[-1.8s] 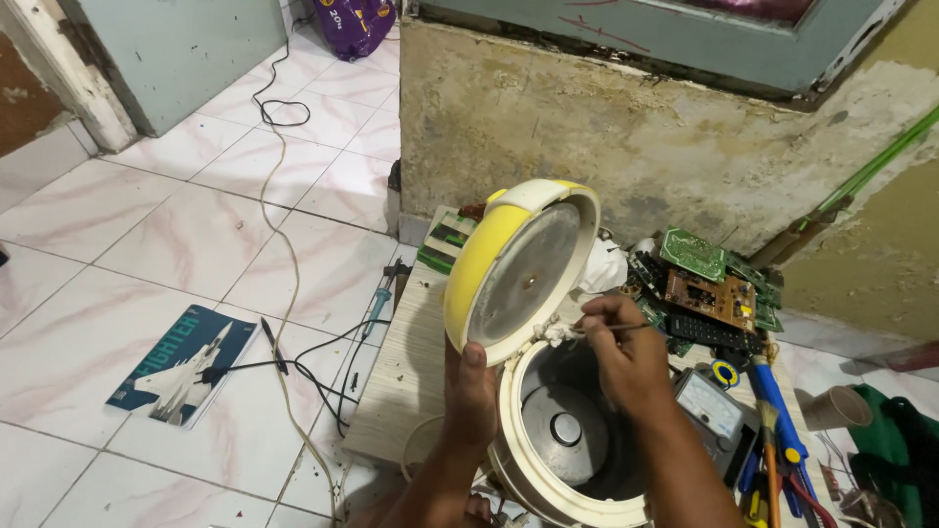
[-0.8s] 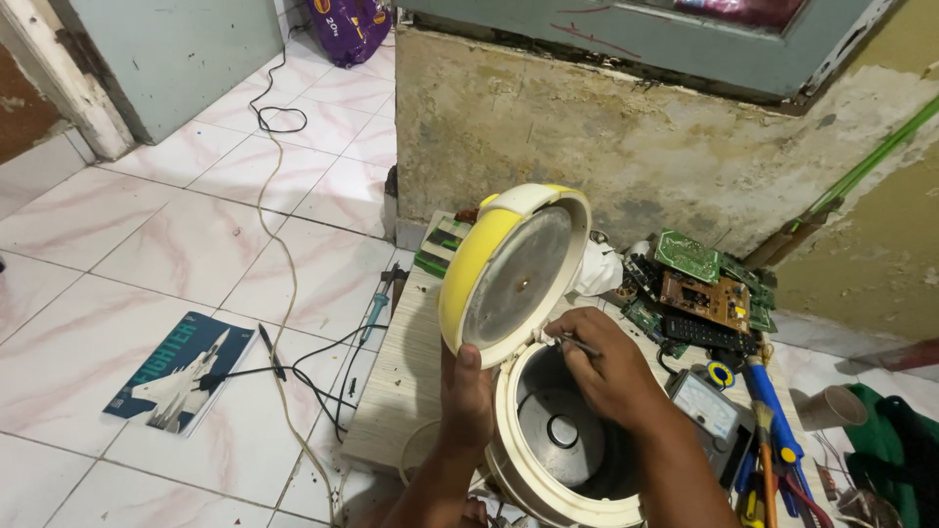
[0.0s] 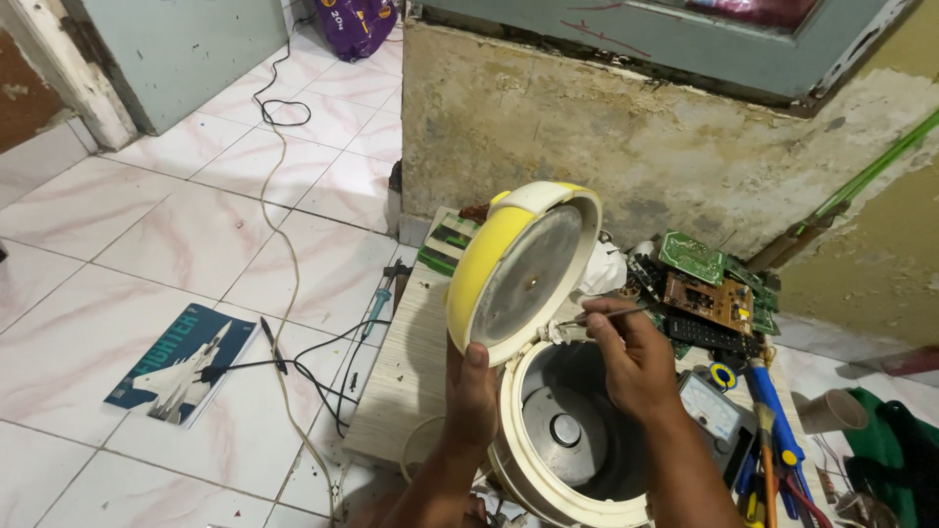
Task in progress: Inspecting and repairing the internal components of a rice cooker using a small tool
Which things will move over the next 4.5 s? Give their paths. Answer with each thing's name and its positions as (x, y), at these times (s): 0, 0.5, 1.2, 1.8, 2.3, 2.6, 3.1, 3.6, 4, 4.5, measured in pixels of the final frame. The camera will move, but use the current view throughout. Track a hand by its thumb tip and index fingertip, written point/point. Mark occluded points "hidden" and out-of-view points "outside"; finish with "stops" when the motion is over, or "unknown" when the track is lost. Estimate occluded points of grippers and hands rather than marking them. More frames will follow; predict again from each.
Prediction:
thin metal tweezers with white wad: (602, 317) (580, 316) (565, 317) (585, 317) (576, 315) (584, 318) (579, 316) (574, 327) (604, 320) (565, 331)
left hand: (480, 344)/(474, 290) (483, 345)/(471, 299) (491, 326)/(471, 287) stops
right hand: (595, 320)/(586, 306) (564, 321)/(563, 333) (547, 326)/(550, 328) (561, 318)/(556, 321) (552, 323)/(547, 322) (569, 317)/(562, 321) (556, 318)/(552, 318) (554, 325)/(560, 335) (581, 319)/(572, 319) (550, 333)/(548, 336)

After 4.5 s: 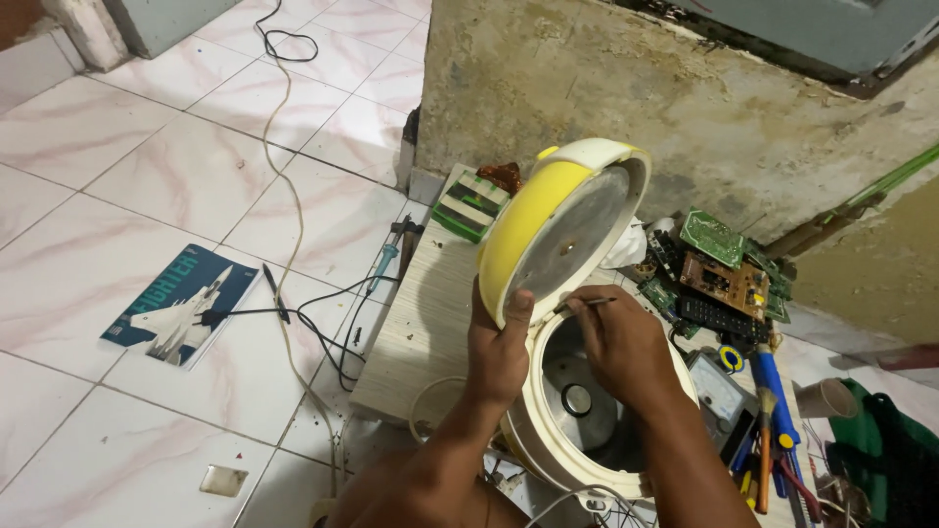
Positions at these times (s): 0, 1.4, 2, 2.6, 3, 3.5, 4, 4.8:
thin metal tweezers with white wad: (591, 302) (596, 294) (605, 297) (629, 291) (627, 289) (605, 294) stops
right hand: (575, 303)/(572, 306) (580, 296)/(580, 303) (584, 296)/(579, 293) (614, 291)/(607, 286) (613, 290)/(610, 281) (584, 298)/(582, 296) (594, 295)/(594, 290) (580, 294)/(575, 293)

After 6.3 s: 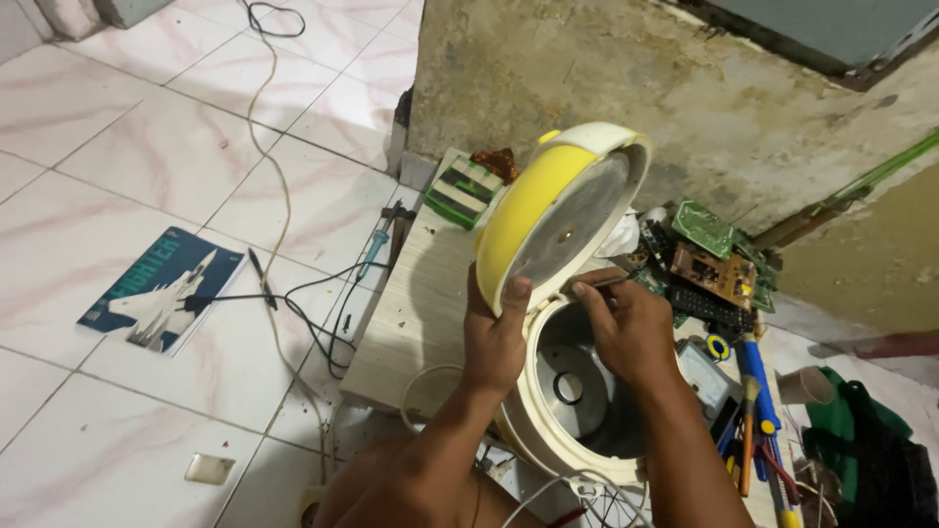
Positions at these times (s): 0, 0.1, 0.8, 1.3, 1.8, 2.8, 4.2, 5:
thin metal tweezers with white wad: (603, 282) (614, 281) (607, 282) (604, 281) (637, 278) (606, 282) (617, 283) (669, 276)
right hand: (580, 279)/(580, 288) (587, 283)/(585, 281) (582, 283)/(578, 280) (583, 284)/(577, 282) (614, 279)/(609, 274) (582, 282)/(579, 280) (583, 284)/(583, 280) (649, 274)/(651, 266)

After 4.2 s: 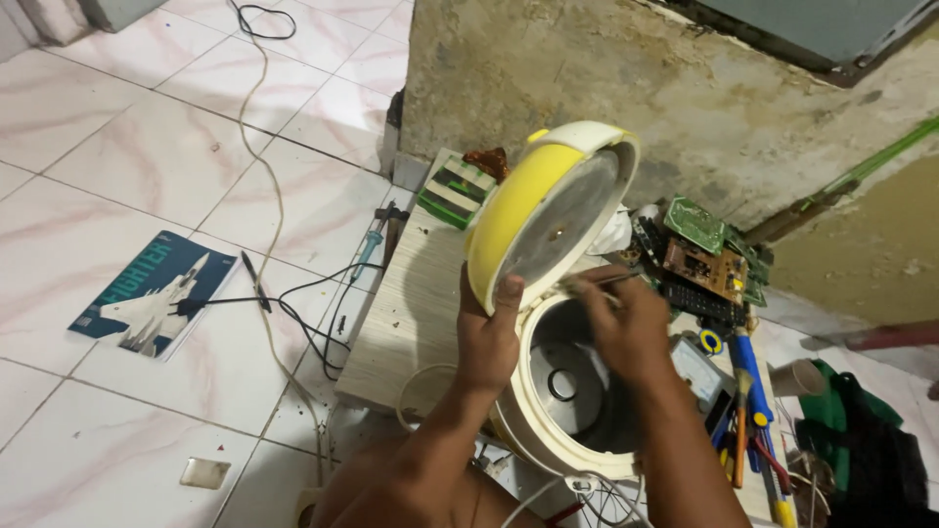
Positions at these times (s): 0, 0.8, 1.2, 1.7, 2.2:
thin metal tweezers with white wad: (607, 280) (658, 273) (614, 275) (589, 291) (593, 286)
right hand: (573, 281)/(574, 278) (639, 270)/(641, 262) (581, 275)/(582, 266) (554, 290)/(551, 279) (568, 288)/(560, 274)

